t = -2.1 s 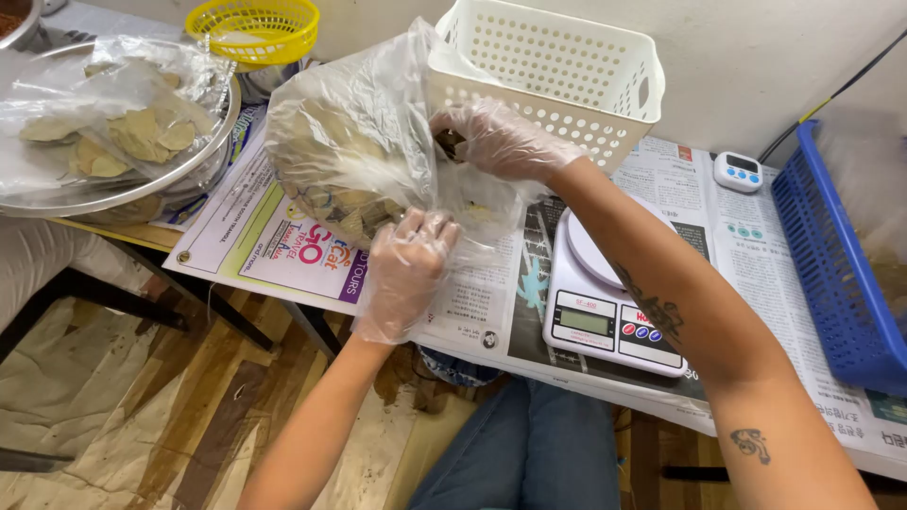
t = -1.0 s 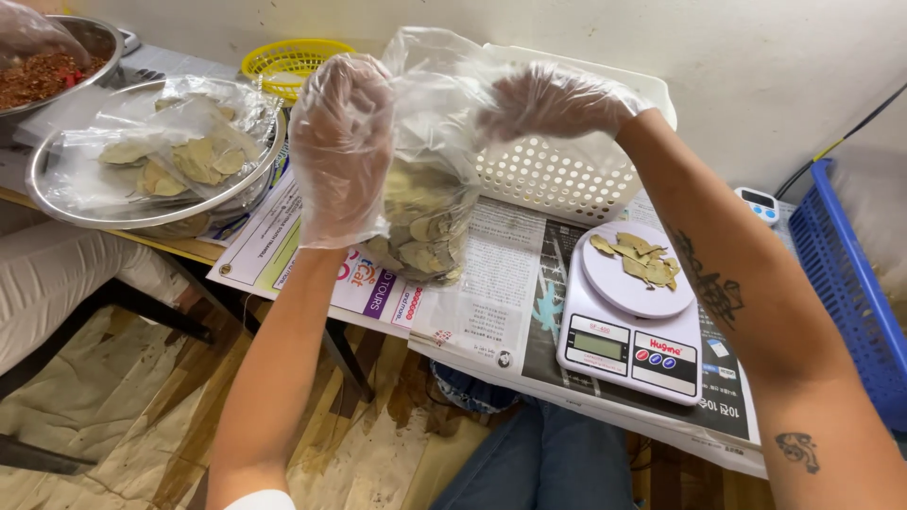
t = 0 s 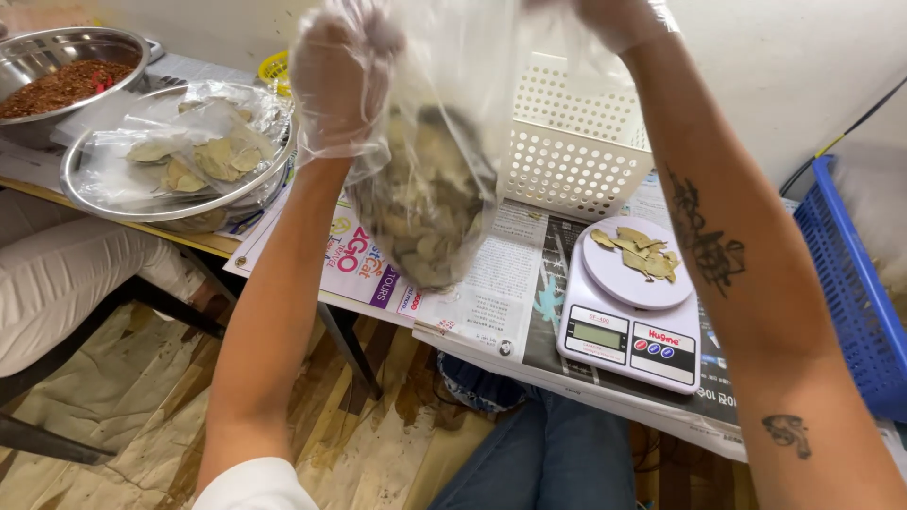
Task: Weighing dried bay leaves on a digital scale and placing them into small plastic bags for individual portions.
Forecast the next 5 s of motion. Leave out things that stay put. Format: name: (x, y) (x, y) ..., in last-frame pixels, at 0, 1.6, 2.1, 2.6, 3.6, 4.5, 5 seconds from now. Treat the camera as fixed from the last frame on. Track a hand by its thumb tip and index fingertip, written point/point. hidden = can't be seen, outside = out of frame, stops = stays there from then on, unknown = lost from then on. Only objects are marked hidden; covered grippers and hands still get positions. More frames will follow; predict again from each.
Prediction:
large clear bag of bay leaves: (428, 163) (436, 199) (428, 204) (419, 198) (421, 202) (420, 211) (425, 195)
left hand: (372, 41)/(371, 31) (390, 191)/(365, 201) (327, 139)/(359, 163) (334, 135)/(330, 161) (370, 202)/(374, 155) (368, 154)/(362, 146) (396, 185)/(382, 171)

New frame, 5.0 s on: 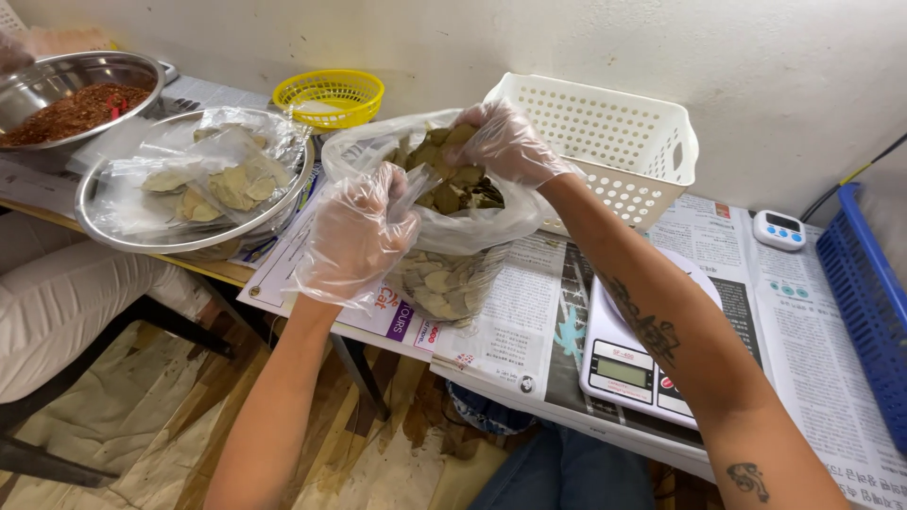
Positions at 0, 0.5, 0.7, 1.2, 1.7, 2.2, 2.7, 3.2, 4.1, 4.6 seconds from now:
large clear bag of bay leaves: (442, 224) (486, 207) stops
handful of dried bay leaves: (451, 153) (512, 105) (616, 140) (684, 274) (669, 289) (664, 285) (662, 280) (665, 283) (691, 285) (691, 285)
small clear plastic bag: (411, 191) (417, 178) (494, 225) (634, 251) (638, 249) (612, 219) (615, 226) (614, 228) (631, 245) (613, 238)
left hand: (414, 216)/(400, 203) (453, 183)/(417, 161) (523, 210)/(496, 185) (641, 281)/(625, 251) (647, 275)/(634, 254) (637, 232)/(635, 228) (652, 226)/(637, 226) (643, 226)/(638, 227) (638, 236)/(639, 235) (616, 245)/(617, 230)
right hand: (435, 167)/(433, 142) (529, 111)/(534, 93) (634, 144)/(639, 124) (678, 264)/(689, 257) (673, 272)/(681, 244) (653, 315)/(651, 245) (642, 319)/(640, 249) (644, 290)/(637, 261) (661, 405)/(682, 376) (675, 406)/(679, 380)

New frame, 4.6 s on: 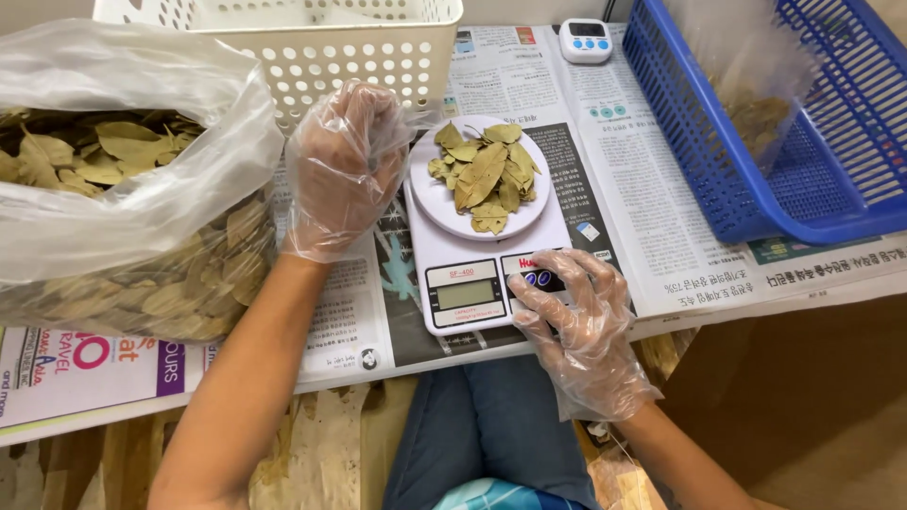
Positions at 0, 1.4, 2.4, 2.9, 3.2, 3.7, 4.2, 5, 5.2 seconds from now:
small clear plastic bag: (394, 127) (421, 139) (447, 106) (472, 104) (458, 104) (447, 101) (445, 103) (464, 98) (474, 105)
left hand: (402, 136)/(395, 115) (433, 156)/(412, 155) (452, 137)/(418, 81) (509, 166)/(453, 83) (429, 108)/(416, 91) (421, 98)/(406, 108) (430, 86)/(362, 23) (430, 87)/(399, 30) (424, 93)/(412, 49)
right hand: (519, 312)/(516, 281) (474, 233)/(464, 108) (447, 136)/(451, 79) (464, 125)/(472, 109) (492, 92)/(497, 74) (479, 90)/(506, 59) (474, 104)/(489, 83) (511, 79)/(492, 84) (548, 78)/(459, 75)

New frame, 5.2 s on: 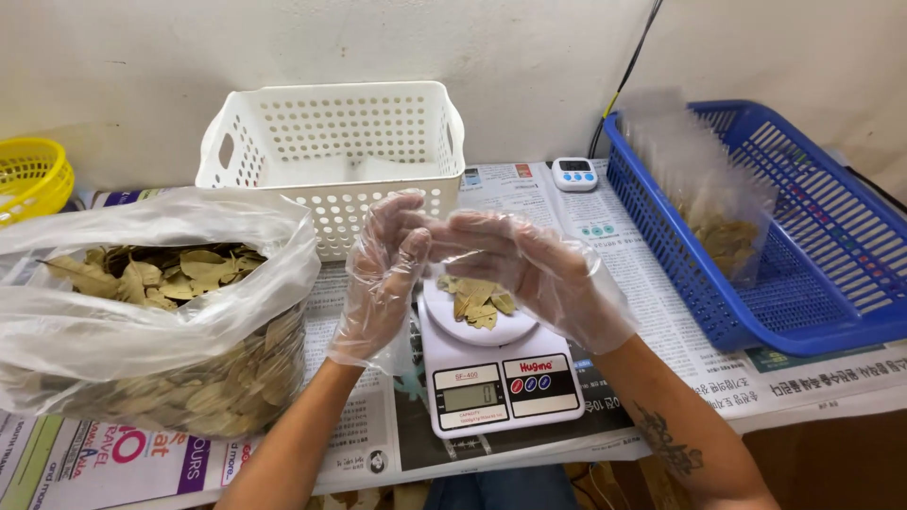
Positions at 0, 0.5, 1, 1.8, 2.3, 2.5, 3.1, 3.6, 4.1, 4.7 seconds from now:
handful of dried bay leaves: (479, 297) (479, 297) (479, 297) (479, 297) (460, 291) (465, 293) (480, 297) stops
small clear plastic bag: (465, 244) (467, 261) (452, 278) (395, 246) (400, 257) (403, 255) (409, 257) (429, 259) stops
left hand: (426, 234)/(418, 200) (479, 321)/(455, 207) (448, 296)/(481, 239) (412, 277)/(360, 175) (418, 273)/(365, 184) (419, 276)/(373, 186) (419, 279)/(381, 189) (455, 295)/(414, 210) (453, 288)/(404, 204) (455, 294)/(412, 211)
right hand: (517, 230)/(452, 223) (582, 216)/(447, 223) (507, 196)/(400, 240) (520, 258)/(508, 217) (434, 317)/(430, 266) (447, 301)/(439, 254) (521, 253)/(497, 237) (513, 301)/(482, 254) (514, 297)/(495, 245) (505, 289)/(497, 261)

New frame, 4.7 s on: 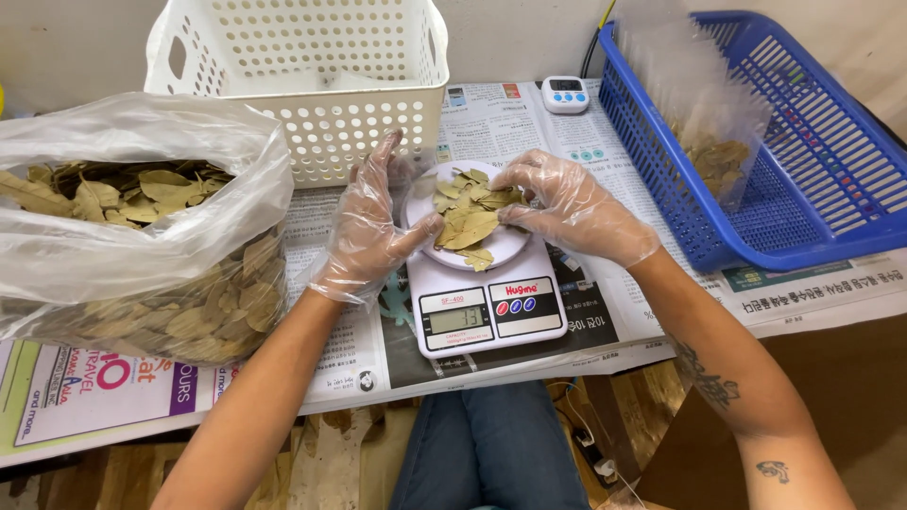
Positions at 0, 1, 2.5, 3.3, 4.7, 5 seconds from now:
small clear plastic bag: (418, 184) (423, 189) (417, 185) (402, 180) (394, 180) (420, 165)
few dried bay leaves: (507, 198) (513, 179) (458, 166) (389, 197) (377, 192) (408, 178)
left hand: (444, 220)/(396, 129) (453, 236)/(406, 131) (450, 217)/(398, 135) (437, 195)/(375, 114) (417, 189)/(359, 109) (433, 184)/(386, 100)
right hand: (496, 214)/(488, 186) (518, 190)/(521, 173) (462, 170)/(469, 145) (497, 159)/(495, 150) (434, 223)/(436, 204) (491, 108)/(482, 123)

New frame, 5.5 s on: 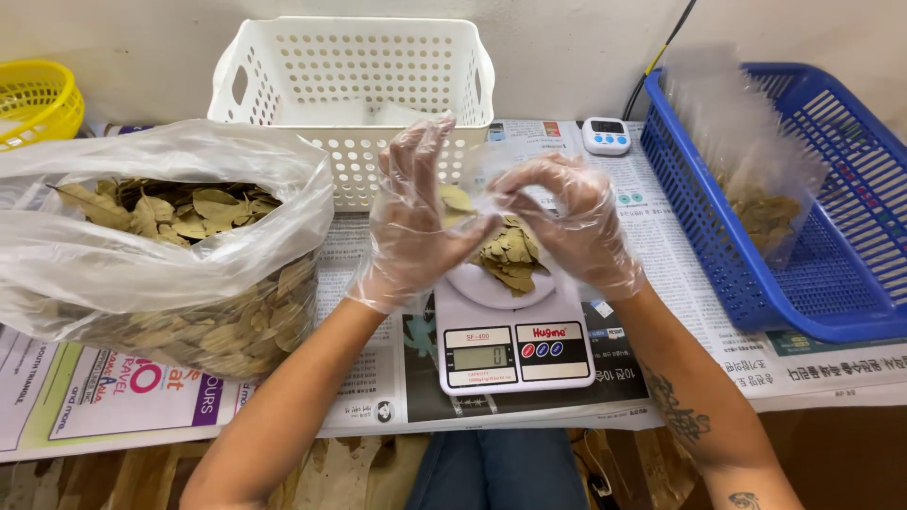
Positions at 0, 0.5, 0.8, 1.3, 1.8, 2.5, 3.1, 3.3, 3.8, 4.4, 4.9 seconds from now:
small clear plastic bag: (471, 184) (489, 153) (493, 181) (494, 173) (507, 175) (511, 186) (497, 180) stops
few dried bay leaves: (456, 203) (477, 187) (474, 198) (483, 190) (497, 195) (501, 200) (488, 189) (489, 190) (486, 185) (484, 196) (482, 197)
left hand: (489, 207)/(443, 119) (472, 192)/(408, 130) (474, 206)/(428, 133) (489, 225)/(466, 163) (492, 230)/(475, 185) (490, 221)/(473, 192) (491, 221)/(463, 162) (486, 215)/(458, 159) (502, 222)/(490, 191) (505, 236)/(495, 209) (506, 234)/(494, 224)
right hand: (497, 201)/(499, 186) (539, 180)/(544, 172) (514, 227)/(498, 208) (541, 161)/(518, 166) (533, 155)/(516, 164) (510, 204)/(510, 194) (503, 179)/(514, 167) (495, 199)/(505, 189) (497, 173)/(506, 167) (498, 187)/(508, 169) (492, 196)/(505, 180)

